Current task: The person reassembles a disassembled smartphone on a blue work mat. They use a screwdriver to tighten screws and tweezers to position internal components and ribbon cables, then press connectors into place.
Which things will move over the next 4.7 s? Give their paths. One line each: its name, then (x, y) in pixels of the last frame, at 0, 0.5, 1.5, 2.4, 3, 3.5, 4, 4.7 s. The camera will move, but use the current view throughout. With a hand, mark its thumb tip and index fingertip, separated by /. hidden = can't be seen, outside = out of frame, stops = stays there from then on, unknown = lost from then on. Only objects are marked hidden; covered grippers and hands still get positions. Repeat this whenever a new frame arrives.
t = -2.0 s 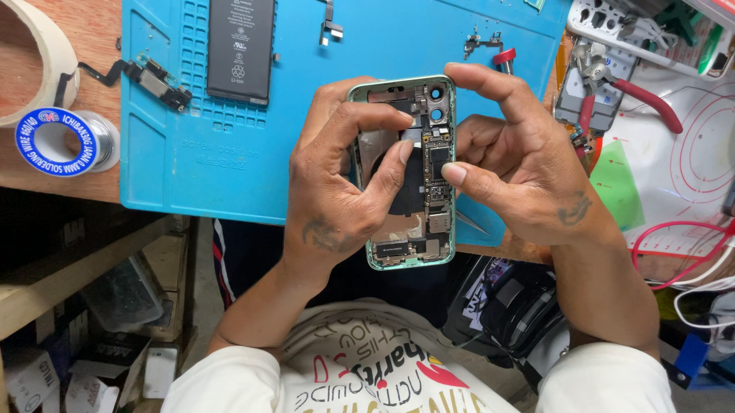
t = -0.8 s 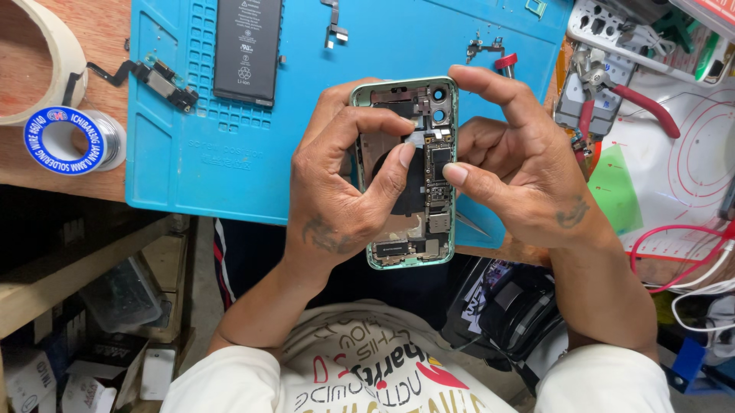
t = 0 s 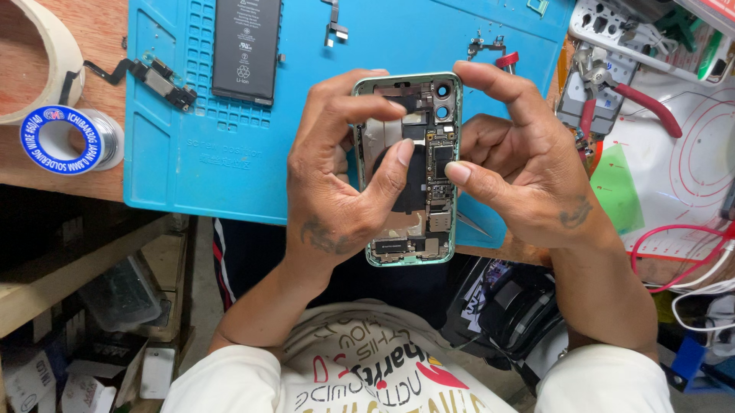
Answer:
opened mint-green smartphone housing: (409, 170) (405, 170) (408, 168) (402, 177) (388, 168) (380, 164) (382, 167) (380, 170)
metal tweezers: (471, 224) (471, 224) (471, 224) (471, 224) (471, 224) (471, 224) (468, 230) (521, 183)
left hand: (403, 151)/(390, 117) (419, 144)/(385, 84) (413, 142)/(394, 115) (407, 151)/(374, 70) (392, 146)/(368, 92) (388, 134)/(361, 94) (385, 135)/(362, 101) (386, 143)/(362, 103)
right hand: (454, 173)/(464, 71) (451, 175)/(461, 72) (452, 174)/(464, 70) (450, 168)/(460, 78) (510, 144)/(513, 127) (579, 171)/(587, 152) (468, 235)/(476, 212) (463, 160)/(493, 143)

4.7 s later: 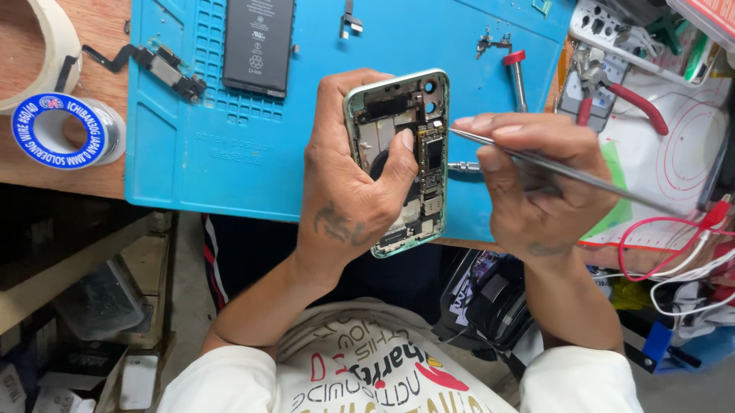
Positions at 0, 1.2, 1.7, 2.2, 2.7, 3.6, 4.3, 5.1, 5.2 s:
metal tweezers: (565, 171) (518, 171) (528, 178) (544, 172) (534, 180) (532, 179) (537, 178) stops
left hand: (407, 136)/(385, 95) (412, 136)/(390, 94) (418, 138)/(394, 98) (405, 123)/(393, 98) (412, 126)/(391, 95) (414, 129)/(394, 93) (417, 135)/(395, 96) (419, 140)/(399, 105) (418, 139)/(397, 103)
right hand: (486, 153)/(515, 136) (446, 141)/(470, 137) (448, 144)/(471, 141) (458, 145)/(484, 138) (454, 145)/(475, 141) (451, 143)/(470, 139) (453, 144)/(475, 137) stops

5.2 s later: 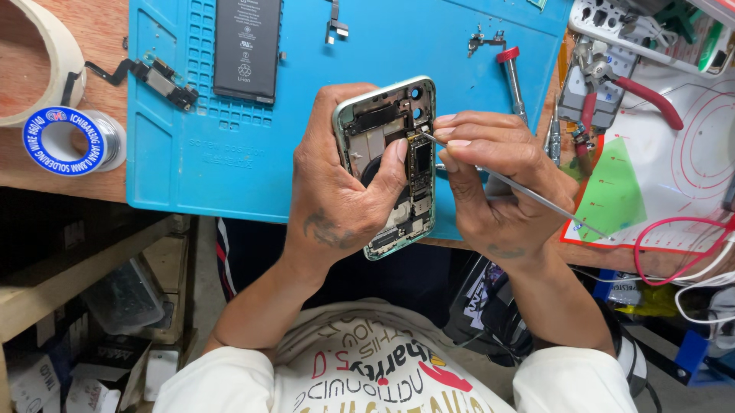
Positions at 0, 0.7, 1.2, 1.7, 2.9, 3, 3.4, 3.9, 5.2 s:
opened mint-green smartphone housing: (388, 168) (386, 172) (384, 174) (387, 173) (387, 176) (389, 174) (393, 174) (438, 196) (440, 208)
metal tweezers: (513, 185) (550, 179) (546, 188) (531, 205) (494, 185) (498, 178) (486, 164) (504, 133) (495, 154)
left hand: (403, 145)/(381, 110) (394, 150)/(376, 111) (394, 154)/(377, 116) (392, 152)/(377, 119) (410, 155)/(374, 123) (412, 159)/(390, 137) (412, 155)/(406, 130) (421, 221)/(400, 70) (437, 221)/(413, 85)
right hand: (441, 146)/(459, 145) (473, 158)/(494, 150) (466, 165)/(487, 154) (454, 169)/(477, 161) (445, 191)/(443, 185) (446, 187)/(445, 182) (451, 178)/(445, 182) (475, 165)/(453, 165) (452, 196)/(453, 162)

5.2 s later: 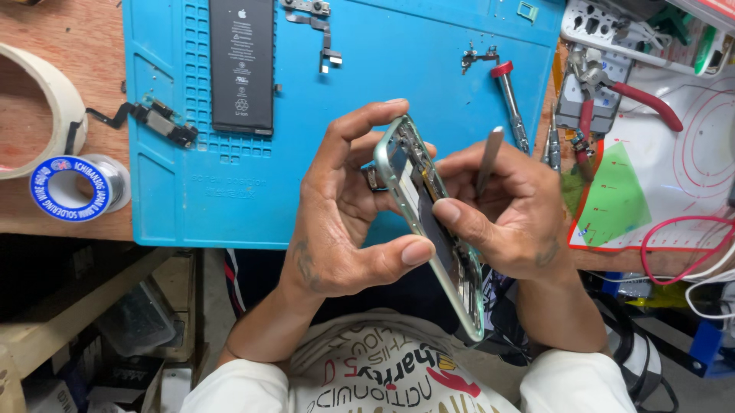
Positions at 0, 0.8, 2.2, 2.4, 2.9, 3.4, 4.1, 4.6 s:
opened mint-green smartphone housing: (432, 224) (426, 233) (421, 223) (416, 221) (413, 226) (419, 192) (403, 182) (407, 183)
metal tweezers: (487, 164) (481, 180) (460, 218) (459, 208) (486, 174) (482, 146) stops
silver screwdriver with black cap: hidden (456, 139) (479, 102) stops
left hand: (425, 244)/(399, 102) (413, 236)/(411, 122) (411, 240)/(401, 116) (405, 235)/(394, 112) (391, 233)/(394, 114) (396, 200)/(425, 140) (413, 186)/(421, 166) (417, 187)/(425, 170)
right hand: (445, 208)/(445, 173) (430, 214)/(437, 182) (423, 205)/(430, 181) (426, 201)/(427, 177) (435, 197)/(449, 161) (433, 188)/(461, 146) (447, 184)/(448, 159) (450, 181)/(449, 164)

